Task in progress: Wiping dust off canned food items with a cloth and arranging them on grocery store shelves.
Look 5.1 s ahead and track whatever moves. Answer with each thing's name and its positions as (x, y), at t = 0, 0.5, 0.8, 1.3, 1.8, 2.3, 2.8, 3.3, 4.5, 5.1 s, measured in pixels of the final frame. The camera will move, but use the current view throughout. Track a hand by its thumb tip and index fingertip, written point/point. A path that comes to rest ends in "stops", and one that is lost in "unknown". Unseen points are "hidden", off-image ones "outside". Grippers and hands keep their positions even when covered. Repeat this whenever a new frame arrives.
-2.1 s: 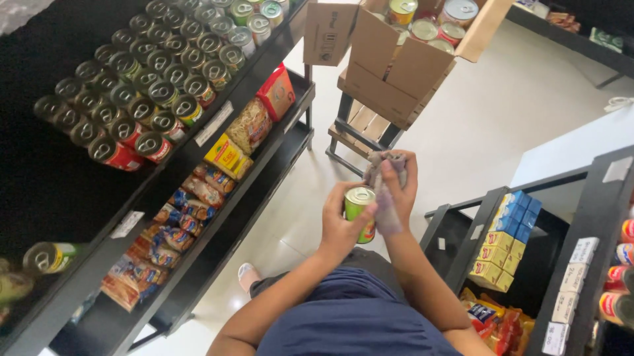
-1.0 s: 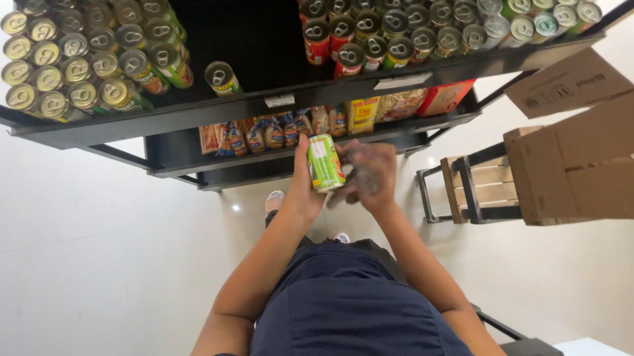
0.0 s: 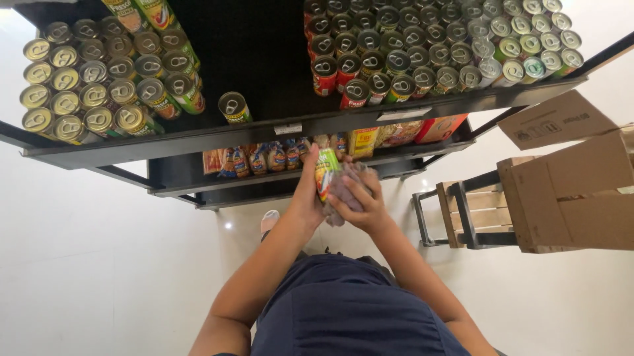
grey-purple cloth: (347, 190) (361, 194) (369, 150) (361, 139) (301, 128) (296, 99) (347, 164) (415, 215) (368, 238) (340, 169)
green-label can: (327, 173) (337, 162) (315, 88) (336, 93) (342, 92) stops
green and yellow can: (235, 108) (235, 108) (235, 108) (235, 108) (235, 102) (260, 132) (339, 181) (399, 227) (343, 190) (321, 155)
left hand: (310, 145)/(337, 156) (348, 154)/(347, 141) (338, 100)/(312, 72) (354, 102)/(329, 66) (261, 118)/(219, 84) (248, 117)/(239, 99) (351, 193)/(323, 134) (421, 260)/(403, 172) (325, 166)/(360, 175) (328, 165)/(308, 146)
right hand: (333, 194)/(332, 195) (352, 172)/(343, 149) (361, 134)/(367, 122) (361, 116)/(374, 105) (299, 106)/(311, 90) (310, 87)/(331, 72) (328, 140)/(344, 157) (404, 193)/(406, 186) (364, 252)/(363, 239) (322, 181)/(336, 137)

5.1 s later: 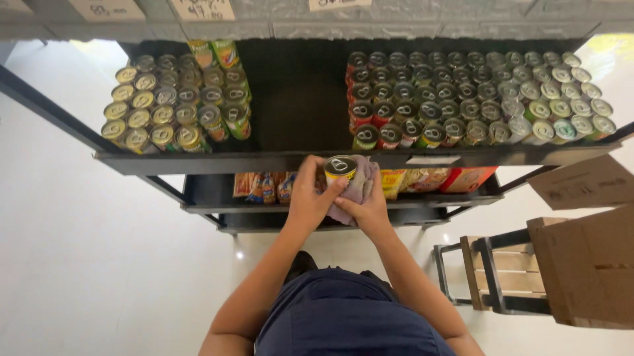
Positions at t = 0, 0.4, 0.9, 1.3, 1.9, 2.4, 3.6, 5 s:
grey-purple cloth: (357, 190) (359, 127) (338, 115) (333, 98) (299, 134) (202, 120) (159, 117) (172, 121)
green and yellow can: (341, 173) (322, 90) (339, 76) (342, 43) (322, 61) stops
green, yellow and orange can: (212, 98) (212, 98) hidden hidden hidden hidden hidden (197, 84)
left hand: (347, 180)/(330, 163) (337, 94)/(319, 77) (350, 84)/(328, 63) (355, 58)/(332, 39) (278, 140)/(280, 139) (196, 121)/(171, 95) (159, 115)/(148, 95) (165, 113)/(153, 98)
right hand: (339, 198)/(356, 161) (355, 138)/(366, 113) (335, 121)/(351, 92) (330, 106)/(342, 82) (292, 133)/(310, 105) (218, 102)/(224, 91) (189, 129)/(179, 97) (185, 99)/(189, 64)

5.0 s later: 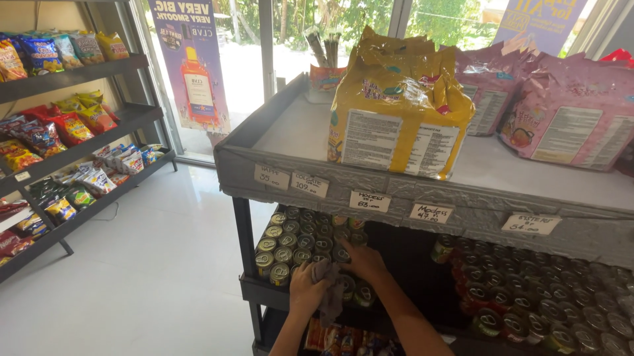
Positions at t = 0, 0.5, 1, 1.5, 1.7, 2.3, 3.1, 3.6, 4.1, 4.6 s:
grey-purple cloth: (329, 287) (330, 280) (384, 317) (468, 335) (458, 331) outside outside outside outside outside
green and yellow can: hidden hidden (415, 303) (415, 301) (416, 306) outside outside outside outside outside
green, yellow and orange can: (343, 254) (384, 279) (392, 300) stops
left hand: (329, 280)/(317, 263) (329, 278)/(313, 261) (381, 316)/(360, 295) (418, 324)/(405, 290) (420, 323)/(411, 294) (462, 353)/(470, 348) outside outside outside outside
right hand: (338, 268)/(343, 239) (380, 287)/(384, 262) (403, 308)/(412, 284) (488, 330)/(490, 314) (473, 322)/(476, 304) (460, 344)/(466, 332) outside outside outside outside

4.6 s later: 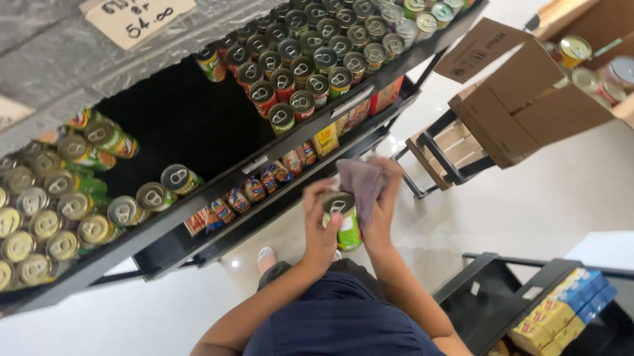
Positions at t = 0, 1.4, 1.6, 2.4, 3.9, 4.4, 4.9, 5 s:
grey-purple cloth: (362, 186) (303, 190) (298, 175) (261, 130) (214, 166) (216, 231) (387, 320) (410, 343)
green and yellow can: (344, 220) (275, 190) (261, 167) (230, 84) (241, 62) stops
green, yellow and orange can: (181, 180) (181, 180) (181, 180) (181, 180) (185, 184) (279, 243) (360, 322) (379, 336)
left hand: (340, 215)/(344, 200) (295, 193)/(283, 154) (277, 157)/(261, 141) (246, 82)/(223, 77) (175, 192)/(148, 172) (263, 225)/(274, 214) (379, 336)/(381, 301) outside/(393, 326)
right hand: (363, 183)/(380, 165) (303, 165)/(279, 155) (291, 139)/(275, 139) (249, 95)/(258, 94) (229, 175)/(210, 152) (233, 241)/(233, 224) (396, 322)/(393, 322) (428, 353)/(422, 352)

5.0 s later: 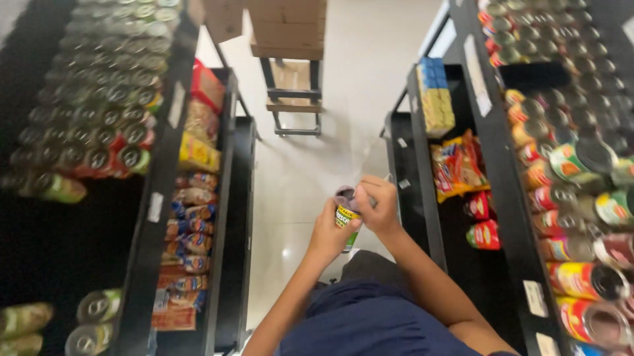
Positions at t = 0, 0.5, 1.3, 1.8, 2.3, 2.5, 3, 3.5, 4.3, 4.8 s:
grey-purple cloth: (349, 198) (396, 174) (436, 120) (425, 130) (321, 162) (316, 168) (282, 152) (321, 202) (124, 177) (130, 192)
green, yellow and orange can: (348, 223) (387, 212) (419, 155) (410, 151) (308, 146) (289, 163) (314, 158) (283, 193) (37, 207) (64, 191)
left hand: (361, 219)/(343, 207) (397, 202)/(395, 187) (426, 143)/(416, 134) (426, 152)/(411, 135) (286, 137)/(318, 137) (265, 151)/(298, 148) (342, 151)/(289, 148) (289, 174)/(269, 182) (56, 203)/(0, 212) (62, 193)/(24, 212)
right hand: (358, 189)/(360, 195) (407, 164)/(405, 166) (448, 119)/(437, 114) (434, 128)/(427, 118) (333, 188)/(321, 174) (320, 182)/(323, 180) (299, 133)/(283, 152) (274, 174)/(259, 191) (98, 163)/(91, 160) (91, 172)/(86, 167)

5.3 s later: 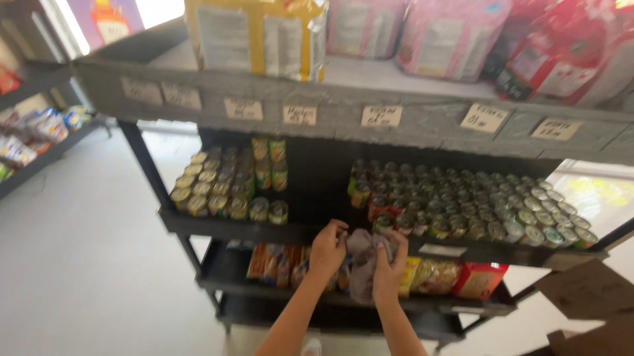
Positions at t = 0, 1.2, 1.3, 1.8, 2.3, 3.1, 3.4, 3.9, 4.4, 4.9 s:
grey-purple cloth: (364, 262) (272, 244) (272, 237) (357, 246) (382, 321) outside outside (364, 355) outside outside
green-label can: (278, 212) (284, 217) (286, 212) (321, 267) (347, 312) outside outside (366, 319) outside outside
left hand: (344, 233)/(343, 226) (253, 224)/(252, 205) (257, 221)/(255, 197) (323, 280)/(323, 236) outside/(379, 290) outside/(423, 344) outside/(413, 330) (368, 309)/(385, 321) outside/(414, 346) outside
right hand: (383, 241)/(383, 234) (270, 224)/(285, 207) (273, 218)/(290, 200) (381, 230)/(380, 232) (373, 319)/(392, 316) outside outside outside/(379, 334) outside outside

